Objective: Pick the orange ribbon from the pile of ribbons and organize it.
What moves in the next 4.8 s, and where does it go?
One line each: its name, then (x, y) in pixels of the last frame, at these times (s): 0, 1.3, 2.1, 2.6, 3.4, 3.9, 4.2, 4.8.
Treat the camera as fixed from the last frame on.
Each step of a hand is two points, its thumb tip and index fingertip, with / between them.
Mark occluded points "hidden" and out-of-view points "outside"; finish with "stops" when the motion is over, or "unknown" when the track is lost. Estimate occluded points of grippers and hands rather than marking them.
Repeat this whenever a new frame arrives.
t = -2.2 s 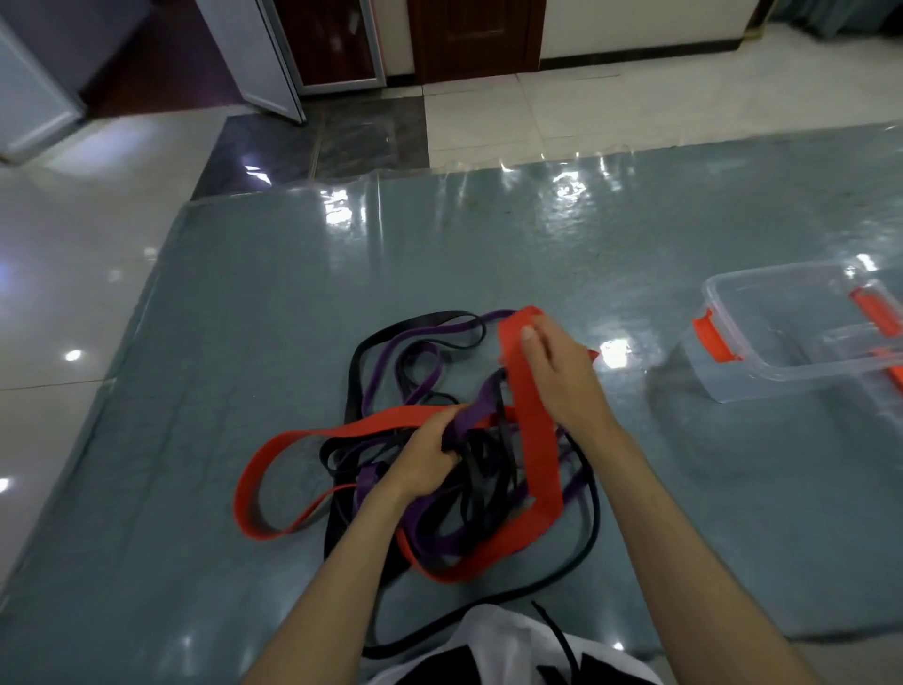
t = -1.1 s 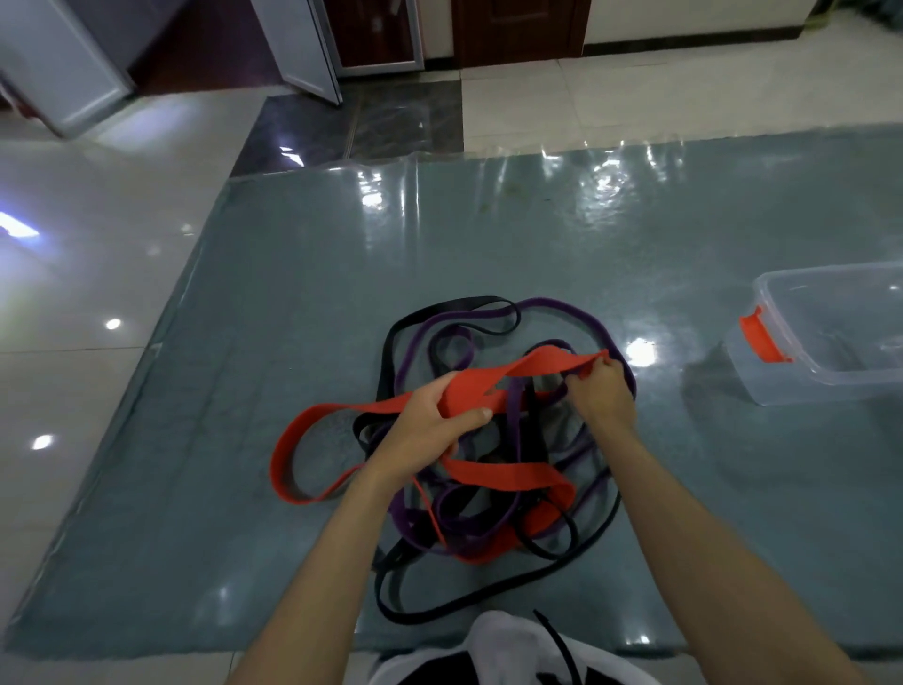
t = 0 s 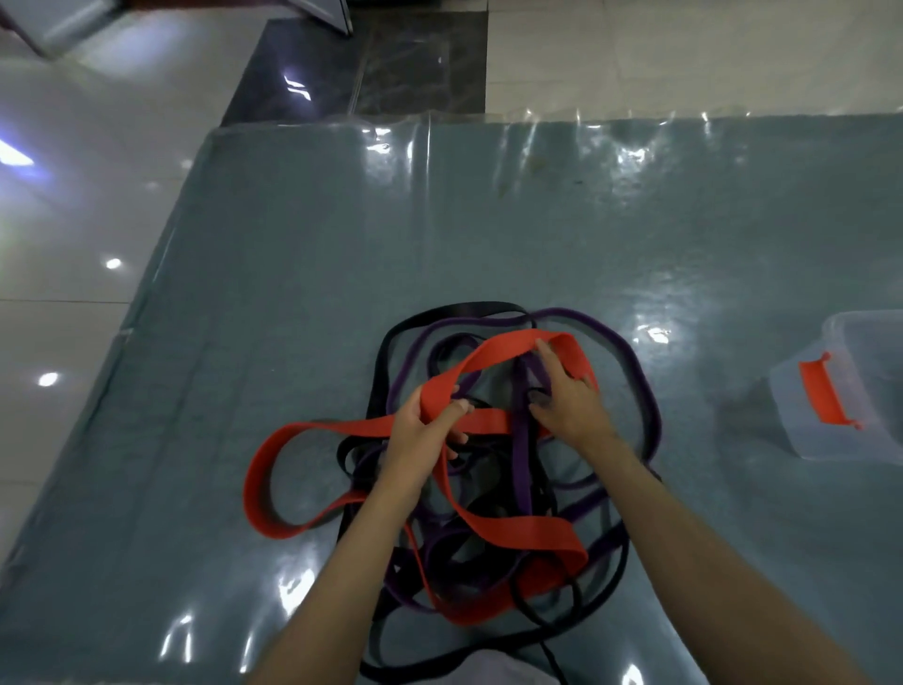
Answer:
wide orange ribbon: (444, 431) (421, 464) (405, 487) (393, 471) (411, 446) (406, 448) (409, 451) (382, 444)
purple ribbon: (508, 494) (518, 455) (537, 450) (547, 482) stops
thin black ribbon: (529, 516) (529, 516) (528, 567) (489, 677) stops
left hand: (461, 402)/(456, 392) (459, 615)/(474, 561) (411, 581)/(431, 585) (340, 514)/(358, 495) (395, 497)/(390, 411) (382, 519)/(394, 488) (379, 519)/(394, 492) (345, 497)/(357, 454)
right hand: (536, 404)/(544, 340) (507, 511)/(548, 549) (572, 454)/(565, 464) (604, 474)/(665, 447) (480, 460)/(481, 416) (449, 442)/(448, 407) (452, 425)/(455, 412) (465, 376)/(466, 365)

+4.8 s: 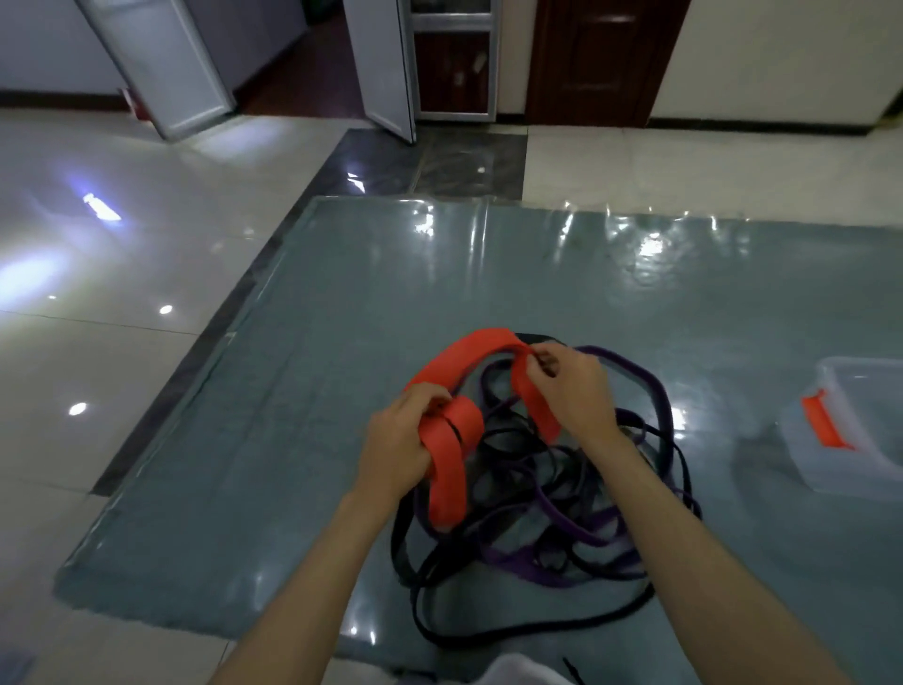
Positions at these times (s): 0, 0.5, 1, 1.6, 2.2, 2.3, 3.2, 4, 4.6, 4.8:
wide orange ribbon: (463, 403) (507, 383) (498, 440) (488, 421) (652, 489) (699, 500) outside outside outside outside
left hand: (431, 440)/(447, 403) (429, 380)/(458, 333) (410, 473)/(417, 435) (396, 461)/(405, 435) (654, 483)/(651, 435) (729, 518)/(743, 462) outside outside outside outside
right hand: (530, 358)/(530, 352) (592, 295)/(595, 277) (568, 440)/(586, 406) (519, 385)/(543, 369) (667, 501)/(709, 459) (776, 533)/(811, 502) outside outside outside outside

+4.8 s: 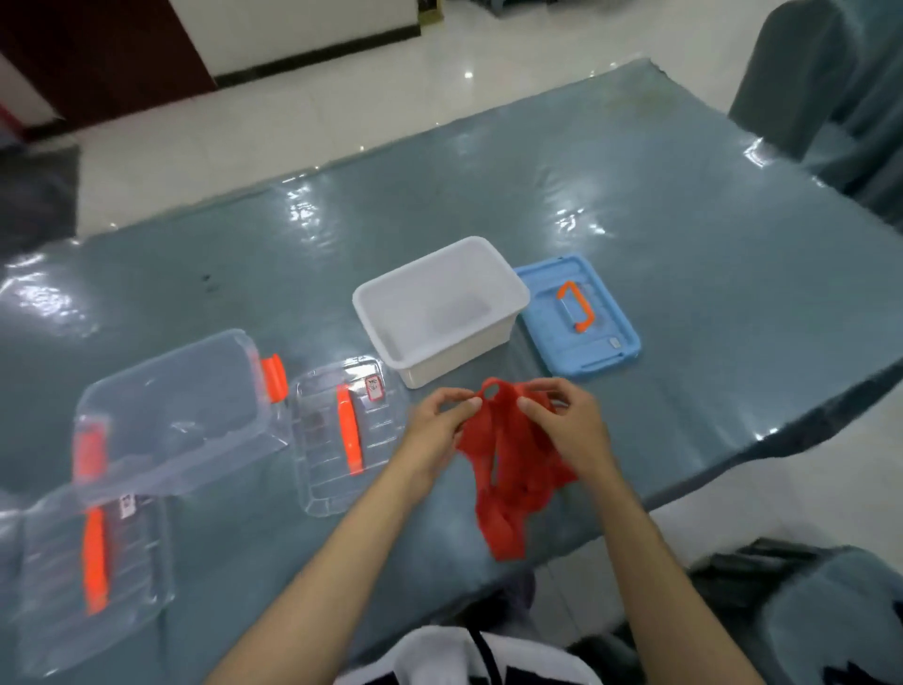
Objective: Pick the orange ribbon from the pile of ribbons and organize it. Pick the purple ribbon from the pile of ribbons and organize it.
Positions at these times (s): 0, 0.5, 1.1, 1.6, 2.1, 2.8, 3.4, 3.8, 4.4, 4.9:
wide orange ribbon: (511, 459) (486, 456) (513, 426) (513, 426) hidden hidden hidden hidden hidden hidden
left hand: (479, 409)/(477, 400) (445, 436)/(450, 415) (303, 532)/(309, 515) outside outside outside outside outside outside outside
right hand: (518, 405)/(523, 390) (520, 413)/(515, 379) (389, 503)/(381, 497) outside outside outside outside outside outside outside

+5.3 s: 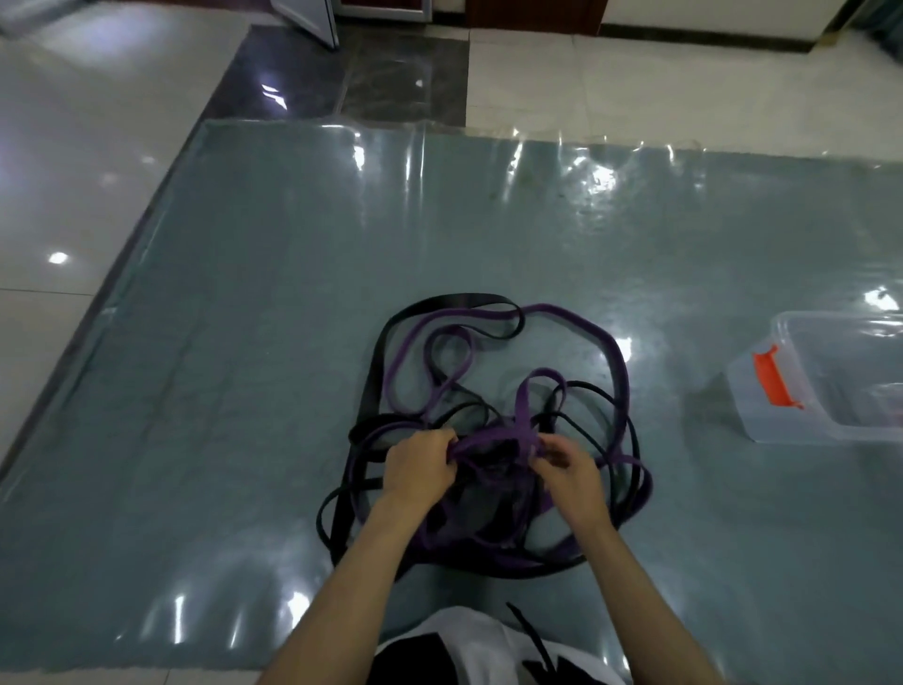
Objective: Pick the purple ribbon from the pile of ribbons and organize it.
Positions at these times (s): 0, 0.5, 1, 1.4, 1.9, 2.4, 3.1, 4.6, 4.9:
purple ribbon: (497, 459) (493, 455) (467, 484) (405, 426) (429, 366) (437, 368) (412, 427) (410, 471) (409, 479)
left hand: (453, 455)/(453, 444) (468, 482)/(468, 480) (443, 452)/(436, 482) (357, 398)/(373, 393) (423, 341)/(435, 322) (499, 397)/(500, 361) (379, 361)/(376, 386) (403, 408)/(416, 423) (399, 418)/(412, 430)
right hand: (529, 460)/(528, 444) (520, 412)/(528, 395) (532, 485)/(532, 450) (476, 511)/(475, 482) (430, 422)/(437, 392) (433, 318)/(441, 306) (516, 477)/(525, 472) (568, 557)/(538, 514) (591, 531)/(592, 505)

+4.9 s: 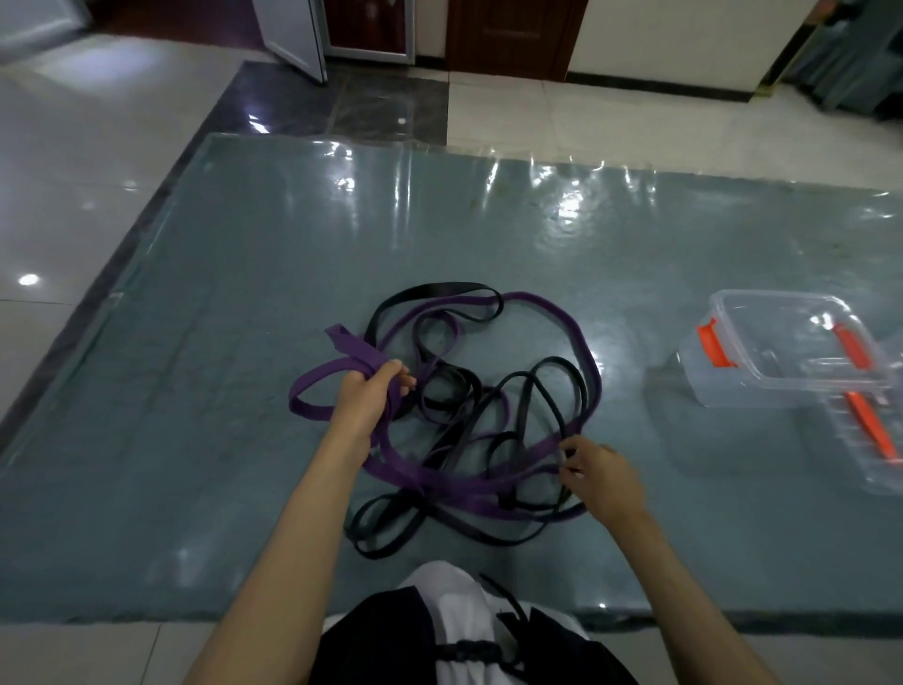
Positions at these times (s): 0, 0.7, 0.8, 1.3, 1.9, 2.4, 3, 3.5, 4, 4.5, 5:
purple ribbon: (402, 431) (407, 439) (393, 435) (378, 449) (367, 454) (359, 459) (370, 457) (332, 476) (398, 443) (565, 406) (695, 440)
thin black ribbon: (515, 445) (515, 445) (515, 445) (515, 445) (519, 435) (528, 447) (544, 438) (545, 429) (566, 444) stops
left hand: (396, 363)/(407, 373) (436, 452)/(436, 463) (431, 448)/(434, 454) (396, 445)/(381, 453) (371, 440)/(349, 450) (362, 449)/(333, 456) (371, 450)/(341, 453) (306, 496)/(292, 470) (388, 447)/(394, 426) (539, 432)/(549, 387) (755, 388)/(732, 366)
right hand: (563, 472)/(564, 451) (436, 503)/(446, 486) (421, 485)/(428, 474) (498, 508)/(478, 496) (548, 422)/(542, 409) (464, 488)/(426, 466) (474, 496)/(463, 485) (495, 463)/(486, 435) (397, 441)/(379, 364) (618, 357)/(643, 363) (752, 410)/(738, 405)

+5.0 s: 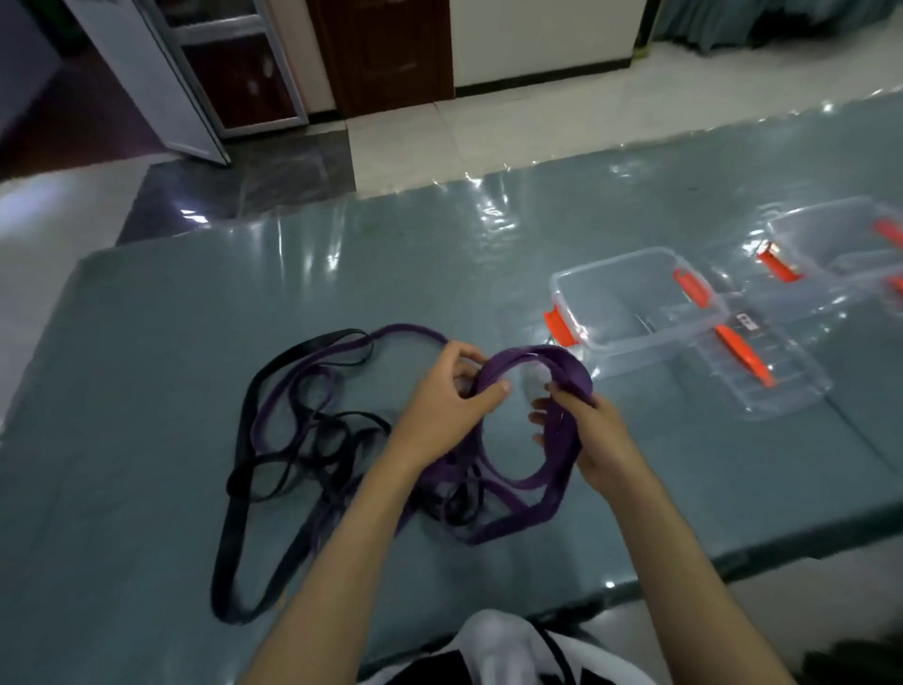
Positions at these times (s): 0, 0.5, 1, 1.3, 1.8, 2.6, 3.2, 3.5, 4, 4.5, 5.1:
purple ribbon: (529, 431) (674, 402) (619, 462) (622, 457) (666, 453) stops
thin black ribbon: (454, 497) (454, 497) (454, 497) (454, 497) (454, 497) (415, 464) (376, 417) (324, 370) (265, 424) (297, 425) (438, 427)
left hand: (508, 381)/(488, 365) (675, 389)/(660, 368) (610, 459)/(600, 434) (603, 459)/(601, 429) (434, 502)/(436, 490) (348, 532)/(355, 516) (252, 459)/(257, 462) (226, 383)/(231, 384) (267, 351)/(268, 340) (304, 418)/(278, 347) (466, 421)/(449, 393)
right hand: (548, 393)/(542, 390) (738, 361)/(750, 340) (683, 470)/(686, 426) (655, 443)/(650, 410) (541, 466)/(536, 463) (429, 501)/(438, 473) (415, 382)/(425, 359) (348, 329)/(350, 297) (261, 362)/(278, 332) (306, 379)/(318, 353) (456, 382)/(456, 373)

